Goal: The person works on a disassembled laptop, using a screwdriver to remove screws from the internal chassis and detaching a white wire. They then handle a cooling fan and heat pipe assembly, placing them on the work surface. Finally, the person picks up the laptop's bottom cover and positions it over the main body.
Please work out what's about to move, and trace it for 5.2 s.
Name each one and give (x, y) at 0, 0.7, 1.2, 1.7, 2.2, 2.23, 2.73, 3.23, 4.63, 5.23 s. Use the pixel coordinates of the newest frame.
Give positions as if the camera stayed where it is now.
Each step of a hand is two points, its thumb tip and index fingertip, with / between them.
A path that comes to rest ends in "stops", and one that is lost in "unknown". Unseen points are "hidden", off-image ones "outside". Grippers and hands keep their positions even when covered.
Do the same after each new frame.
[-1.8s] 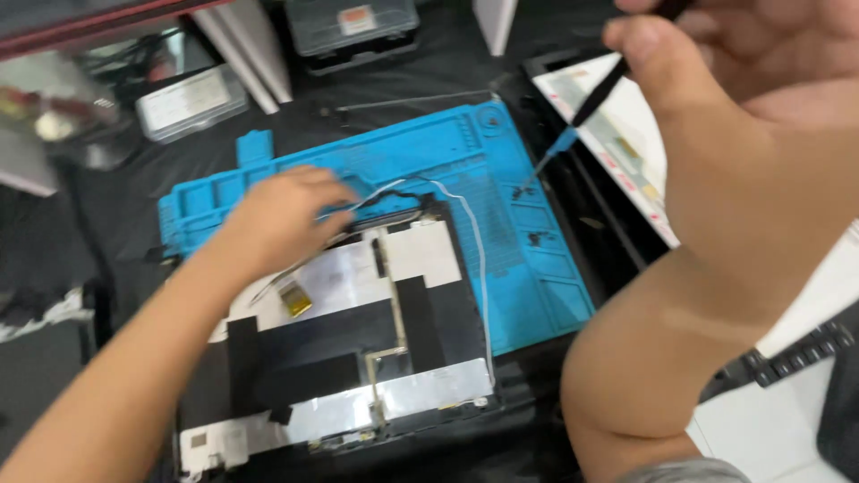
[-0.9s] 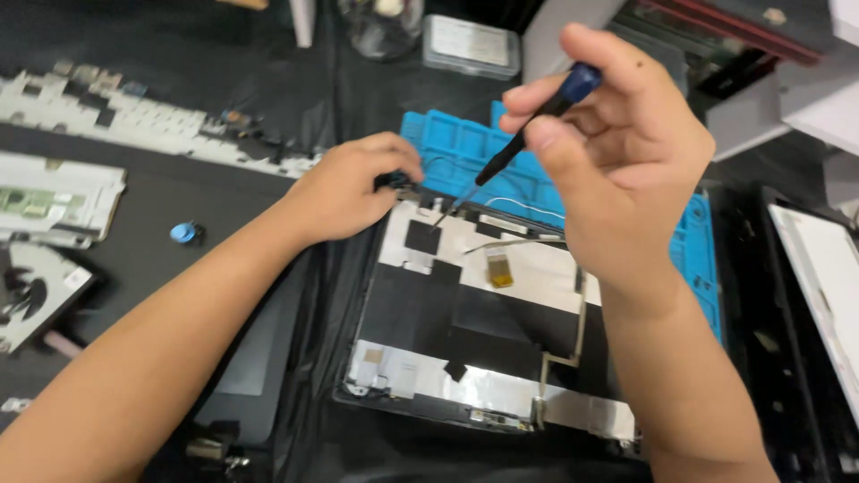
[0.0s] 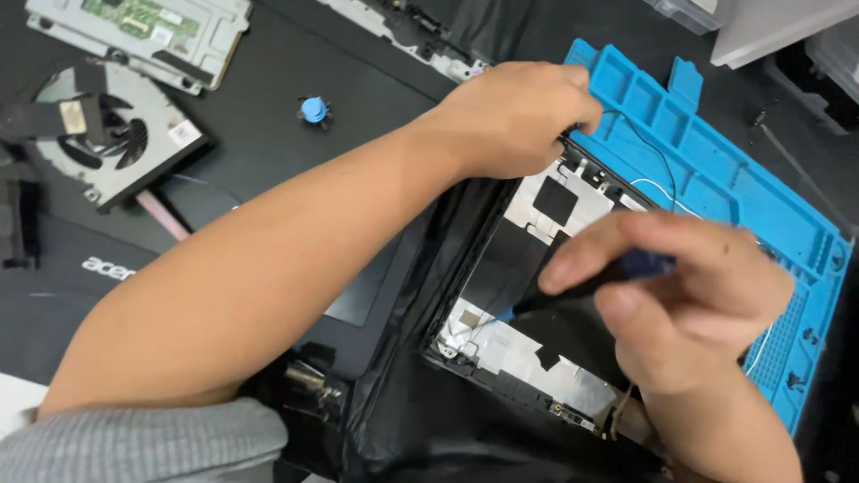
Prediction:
black and blue precision screwdriver: (557, 297) (572, 393) (589, 376) (600, 382) (589, 375) (584, 373) (575, 378) (587, 392) hidden (643, 427)
laptop screen back cover with foil lining: (584, 288) (594, 301) (623, 308) (665, 331) stops
left hand: (558, 143)/(586, 130) (542, 132)/(577, 130) (562, 139)/(586, 121) (561, 146)/(578, 126) (562, 149)/(576, 126) (562, 149)/(575, 126) (558, 150)/(574, 127) (560, 151)/(578, 128) (546, 165)/(569, 143) (545, 164)/(567, 144)
right hand: (634, 291)/(653, 217) (599, 416)/(648, 389) (616, 380)/(668, 338) (618, 377)/(652, 336) (616, 378)/(667, 343) (612, 374)/(664, 338) (606, 391)/(637, 352) (603, 410)/(639, 398) (615, 440)/(639, 425) outside/(643, 445)

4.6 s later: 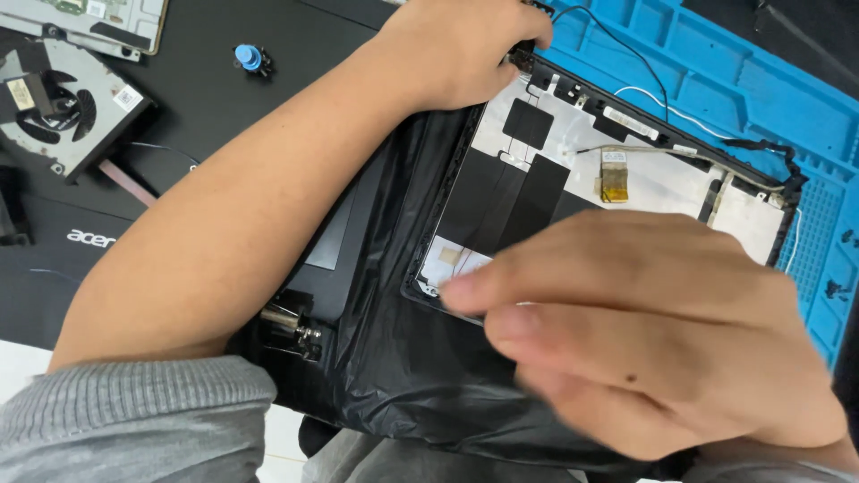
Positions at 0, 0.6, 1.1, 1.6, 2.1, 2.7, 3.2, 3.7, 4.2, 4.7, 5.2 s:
black and blue precision screwdriver: hidden (527, 334) (516, 347) (506, 361) (535, 308) (537, 342) (527, 404) (521, 383) (463, 314) hidden hidden
left hand: (515, 71)/(539, 40) (513, 71)/(537, 42) (512, 71)/(535, 42) (510, 74)/(535, 45) (508, 79)/(535, 47) (508, 74)/(530, 46) (506, 76)/(527, 47) (505, 83)/(527, 52) (505, 78)/(526, 48) (504, 81)/(527, 50) (501, 83)/(525, 54)
right hand: (516, 354)/(506, 329) (510, 400)/(506, 350) (493, 407)/(486, 326) (505, 404)/(469, 398) (508, 337)/(509, 324) (555, 407)/(519, 363) (562, 421)/(512, 459) (535, 429)/(511, 451) (506, 405)/(497, 398) (467, 420)/(474, 392) (467, 411)/(465, 379)

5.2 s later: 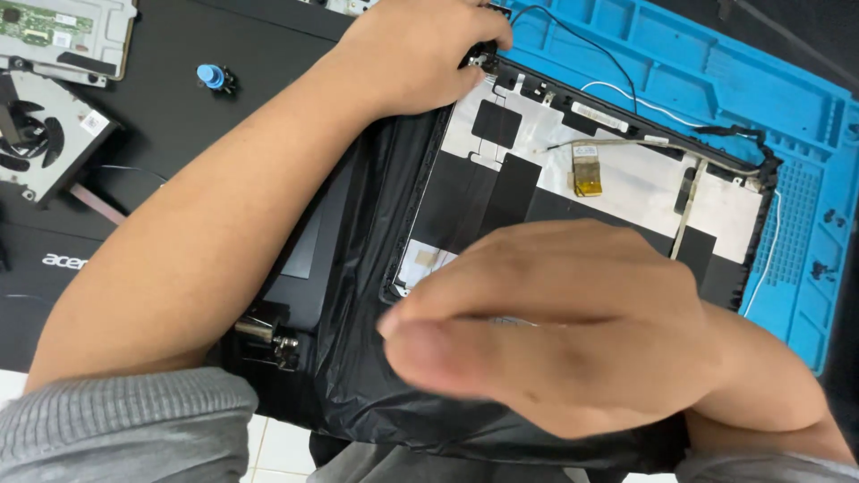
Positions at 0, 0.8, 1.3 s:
right hand: (421, 404)/(404, 372) (418, 340)/(424, 318) (414, 354)/(422, 349)

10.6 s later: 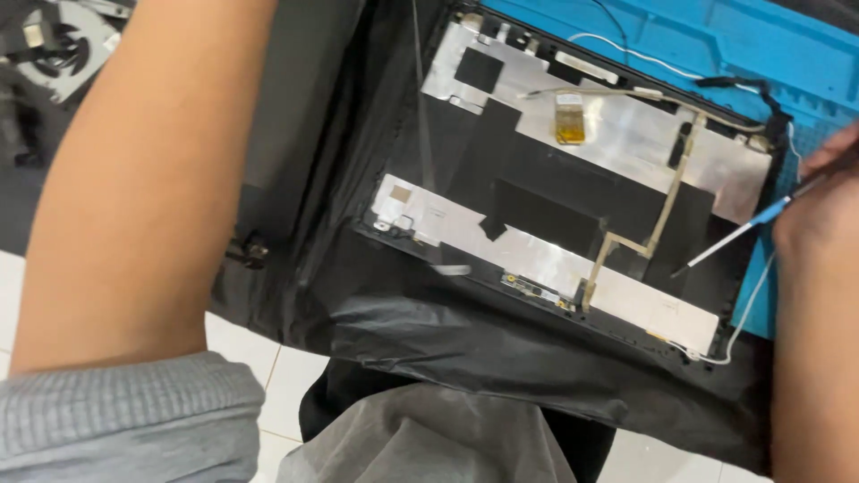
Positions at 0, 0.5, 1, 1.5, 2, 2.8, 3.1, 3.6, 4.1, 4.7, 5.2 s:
black and blue precision screwdriver: (795, 196) (819, 193) outside (782, 249) (832, 232) (750, 243) (729, 239) (681, 217) stops
laptop screen back cover with foil lining: (570, 185) (570, 185) (570, 185) (570, 185) (570, 185) (570, 205) (559, 206) (566, 201) (561, 170) stops
thin black antenna wire: (615, 19) (615, 19) (615, 19) (615, 19) (615, 19) (615, 19) (615, 19) (617, 3) (594, 6) outside outside
right hand: outside/(839, 157) outside/(855, 171) outside (792, 181)/(828, 149) (841, 165)/outside (762, 169)/(787, 130) (731, 169)/(756, 138) (718, 168)/(747, 126) (702, 174)/(717, 143) (694, 171)/(705, 146) (692, 169)/(702, 146)

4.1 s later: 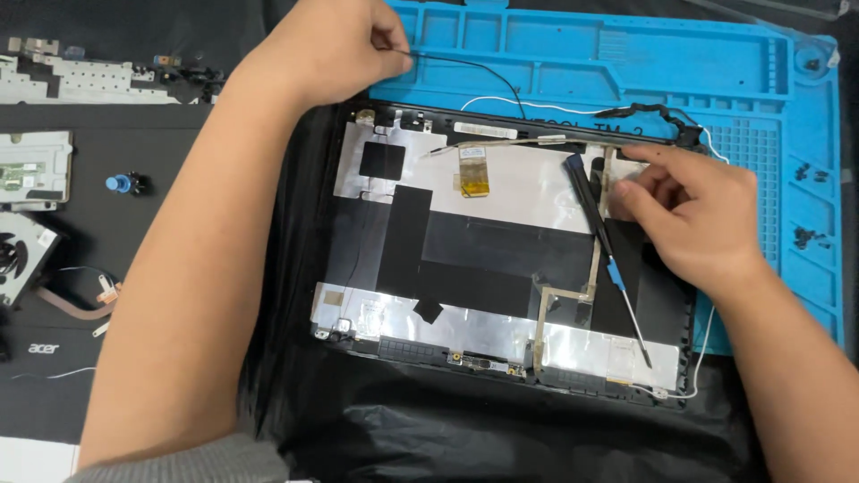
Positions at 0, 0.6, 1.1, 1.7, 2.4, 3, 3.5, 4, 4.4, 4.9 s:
thin black antenna wire: (472, 64) (475, 51) (466, 67) (433, 42) (460, 58) (480, 70) (477, 60) (481, 63) (477, 62) (471, 54)
left hand: (404, 68)/(396, 55) (433, 32)/(424, 35) (421, 46)/(407, 45) (439, 189)/(385, 126) (440, 180)/(376, 114) (442, 181)/(377, 111) (445, 184)/(382, 113) (448, 190)/(386, 120) (446, 190)/(384, 119) (443, 185)/(379, 116)
right hand: (625, 186)/(629, 153) (617, 184)/(620, 158) (615, 182)/(618, 157) (674, 151)/(676, 135) (352, 91)/(309, 61) (370, 88)/(369, 87) (370, 87)/(364, 85) (362, 85)/(356, 84) (359, 89)/(359, 90) (361, 92)/(358, 91)

